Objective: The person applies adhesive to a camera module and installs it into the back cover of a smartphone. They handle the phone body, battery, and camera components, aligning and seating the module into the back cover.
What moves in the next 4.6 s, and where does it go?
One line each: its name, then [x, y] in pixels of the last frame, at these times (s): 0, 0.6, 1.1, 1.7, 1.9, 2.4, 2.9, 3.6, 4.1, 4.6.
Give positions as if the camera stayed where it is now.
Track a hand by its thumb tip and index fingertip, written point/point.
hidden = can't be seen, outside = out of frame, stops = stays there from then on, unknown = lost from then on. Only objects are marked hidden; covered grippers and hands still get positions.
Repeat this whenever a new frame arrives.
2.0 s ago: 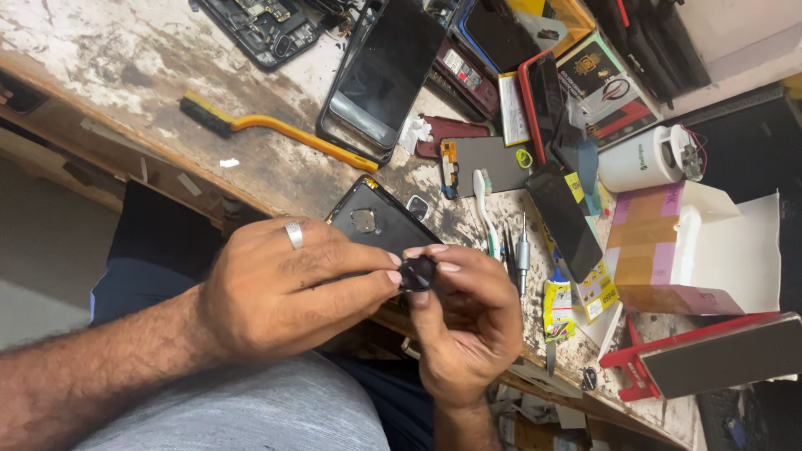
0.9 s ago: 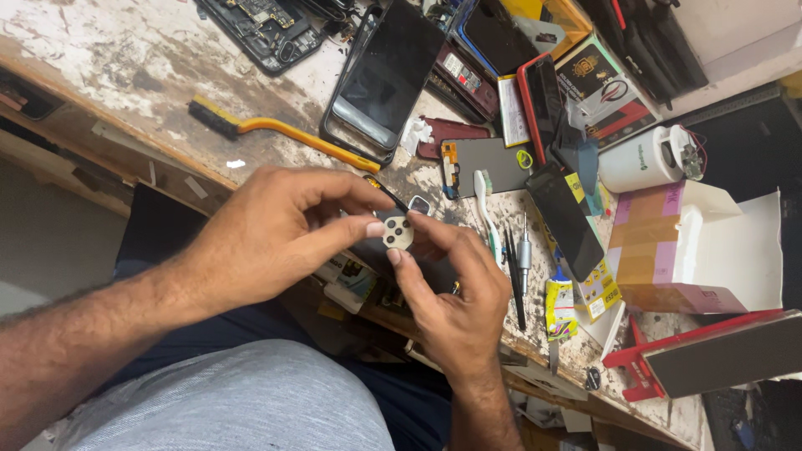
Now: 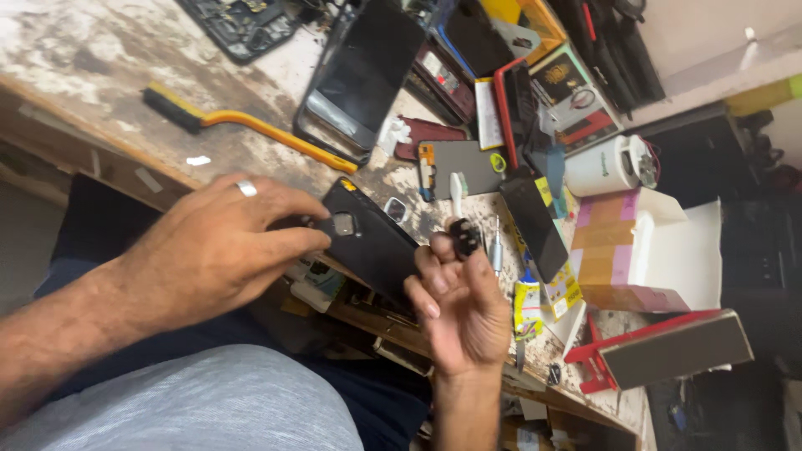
small camera lens module: [465, 238] [464, 118] [538, 61] [714, 52] [726, 52] [717, 69] [711, 70] [718, 65] [711, 68] [706, 88]
black phone back cover: [373, 244] [525, 71] [616, 10] outside outside outside outside outside outside outside
left hand: [290, 270]/[310, 246] [453, 131]/[458, 114] [529, 64]/[530, 55] [715, 62]/[714, 55] [716, 61]/[715, 54] [710, 74]/[707, 67] [718, 75]/[716, 66] [721, 71]/[720, 63] [713, 74]/[710, 66] [706, 96]/[706, 88]
right hand: [468, 264]/[443, 233] [462, 135]/[471, 107] [548, 75]/[549, 53] [722, 62]/[725, 52] [732, 61]/[737, 49] [724, 69]/[720, 56] [718, 72]/[716, 60] [721, 74]/[725, 59] [716, 77]/[716, 61] [711, 94]/[711, 81]

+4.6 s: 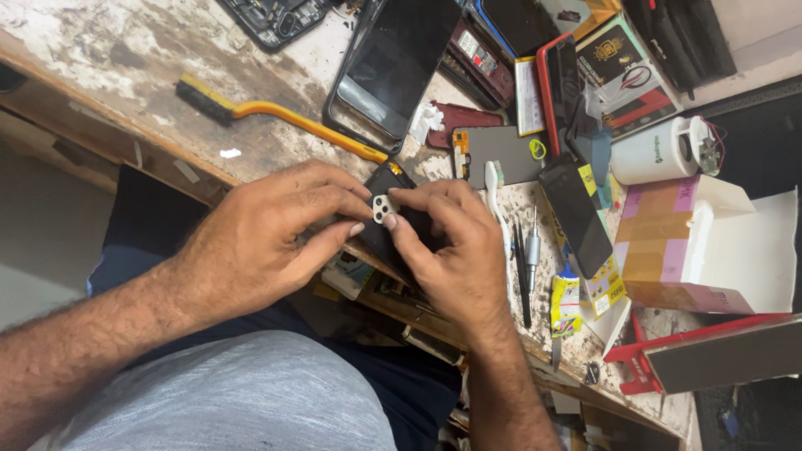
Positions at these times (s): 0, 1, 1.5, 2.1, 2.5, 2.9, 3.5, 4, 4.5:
small camera lens module: [383, 209] [438, 226] [557, 227] [761, 271] [800, 286] outside outside outside outside
black phone back cover: [399, 242] [460, 256] [576, 257] [783, 301] outside outside outside outside outside
left hand: [352, 236]/[360, 217] [403, 253]/[406, 234] [542, 252]/[554, 214] [794, 269]/[764, 239] outside/[788, 217] outside outside outside outside
right hand: [394, 221]/[397, 195] [438, 286]/[465, 233] [534, 289]/[566, 235] [725, 350]/outside [751, 362]/outside outside outside outside outside

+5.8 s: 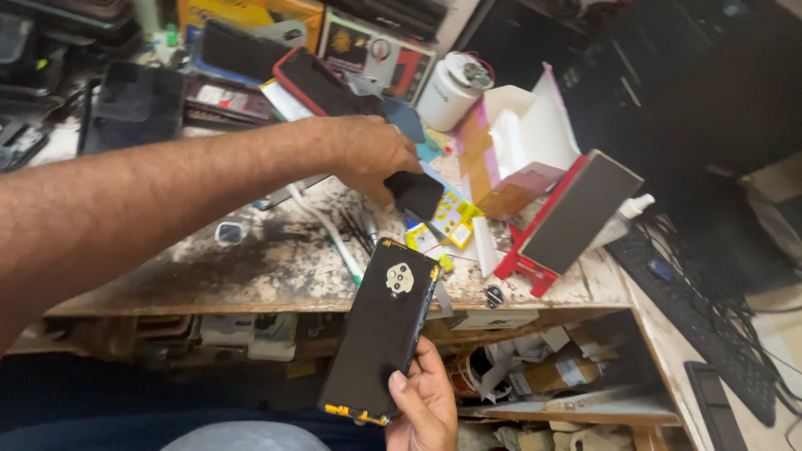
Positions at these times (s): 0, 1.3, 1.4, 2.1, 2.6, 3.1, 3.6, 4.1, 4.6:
small camera lens module: [400, 278] [353, 353] [321, 350] hidden hidden hidden hidden hidden [73, 321]
black phone back cover: [380, 332] [362, 400] [329, 393] [207, 353] [186, 333] [180, 324] [162, 324] [153, 324] [106, 343]
smartphone body with exposed battery: [411, 190] [231, 402] [228, 400] [195, 359] [179, 336] [174, 327] [156, 326] [145, 328] [106, 343]
left hand: [446, 272]/[505, 198] [197, 435]/[246, 359] [203, 431]/[245, 360] [189, 390]/[202, 326] [177, 369]/[192, 308] [170, 357]/[188, 296] [143, 324]/[176, 299] [129, 324]/[167, 303] [100, 353]/[121, 315]
right hand: [399, 379]/[403, 333] [401, 415]/[354, 384] [373, 411]/[326, 381] [206, 420]/[217, 373] [188, 394]/[193, 349] [180, 379]/[188, 335] [171, 382]/[178, 345] [163, 379]/[157, 354] [178, 388]/[181, 371]

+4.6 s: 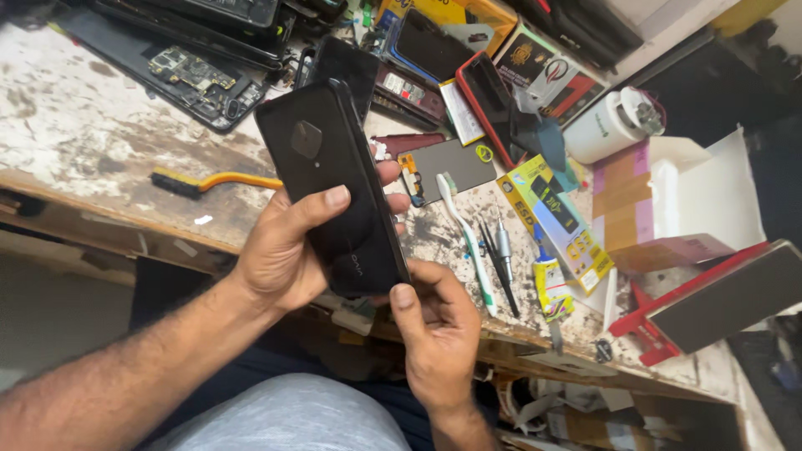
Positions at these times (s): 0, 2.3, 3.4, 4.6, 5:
small camera lens module: [306, 139] hidden [363, 175] [293, 106] [272, 90]
black phone back cover: [333, 188] hidden [358, 225] [298, 168] [285, 149]
smartphone body with exposed battery: [333, 188] hidden [358, 225] [298, 168] [285, 149]
left hand: [341, 194]/[365, 152] [392, 214]/[404, 176] [370, 228]/[390, 206] [218, 87]/[334, 107] [206, 83]/[299, 87]
right hand: [398, 287]/[397, 265] [438, 208]/[430, 193] [413, 162]/[405, 157] [349, 218]/[377, 184] [308, 234]/[345, 190]

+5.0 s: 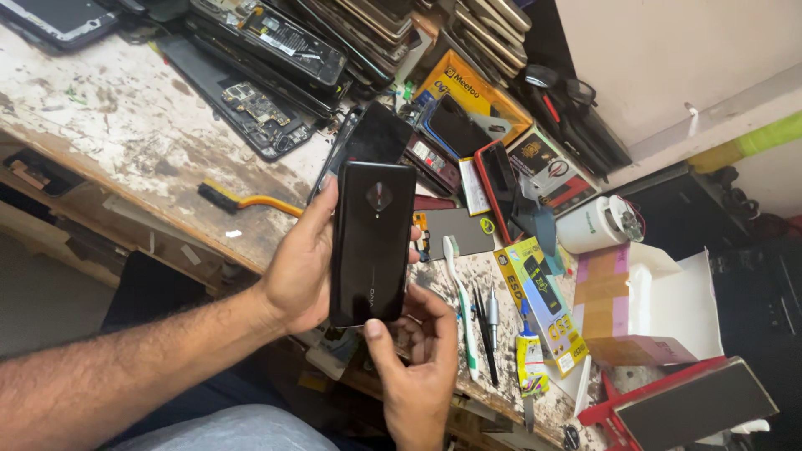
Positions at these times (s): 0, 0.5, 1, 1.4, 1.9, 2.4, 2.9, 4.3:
small camera lens module: [378, 197] [356, 200] [335, 207] [330, 209] [339, 216] [337, 199] [344, 202] hidden
black phone back cover: [372, 244] [348, 243] [327, 247] [321, 247] [331, 253] [331, 245] [336, 249] [362, 271]
smartphone body with exposed battery: [372, 244] [348, 243] [327, 247] [321, 247] [331, 253] [331, 245] [336, 249] [347, 264]
left hand: [327, 181]/[401, 198] [299, 180]/[384, 204] [275, 184]/[365, 205] [332, 250]/[363, 218] [349, 269]/[372, 237] [274, 173]/[370, 201] [287, 176]/[384, 207] [349, 236]/[348, 211]
right hand: [371, 323]/[410, 287] [358, 319]/[390, 289] [337, 313]/[369, 291] [334, 312]/[367, 291] [344, 320]/[374, 306] [329, 337]/[360, 305] [331, 342]/[367, 308] [397, 355]/[401, 328]

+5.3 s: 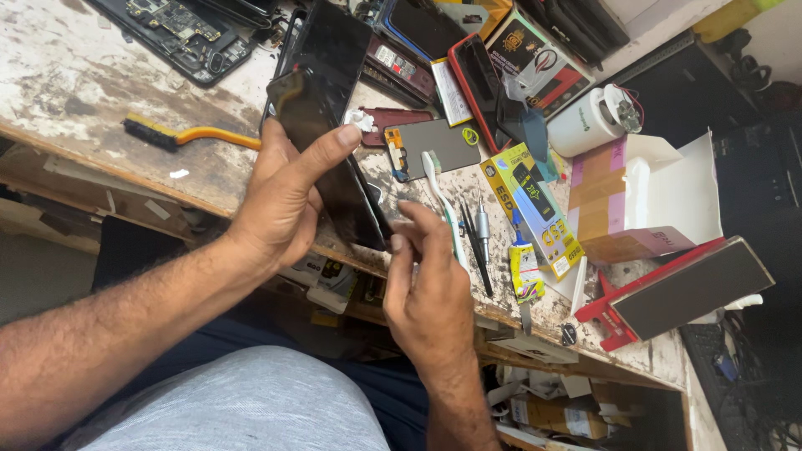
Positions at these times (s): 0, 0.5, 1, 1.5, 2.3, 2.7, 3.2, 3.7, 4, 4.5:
small camera lens module: hidden hidden [354, 83] [381, 118] [385, 145] [383, 147] [385, 143] [467, 63] [488, 21] [493, 15]
black phone back cover: [355, 173] [363, 147] [368, 138] [385, 169] [378, 193] [374, 195] [379, 195] [426, 100] [457, 72] [457, 87]
smartphone body with exposed battery: [328, 163] [332, 152] [292, 166] [269, 164] [297, 188] [296, 188] [306, 189] [325, 118] [345, 95] [350, 108]
left hand: [343, 137]/[318, 113] [366, 167]/[335, 95] [276, 121]/[336, 120] [280, 142]/[324, 105] [321, 179]/[364, 147] [318, 176]/[363, 151] [334, 173]/[373, 150] [366, 119]/[408, 52] [395, 108]/[444, 9] [401, 128]/[452, 23]
right hand: [397, 241]/[408, 205] [402, 238]/[402, 210] [411, 223]/[420, 200] [420, 239]/[424, 222] [400, 158]/[412, 126] [395, 158]/[415, 122] [394, 155]/[403, 143] [479, 80]/[495, 71] [505, 43]/[521, 38] [511, 32]/[524, 36]

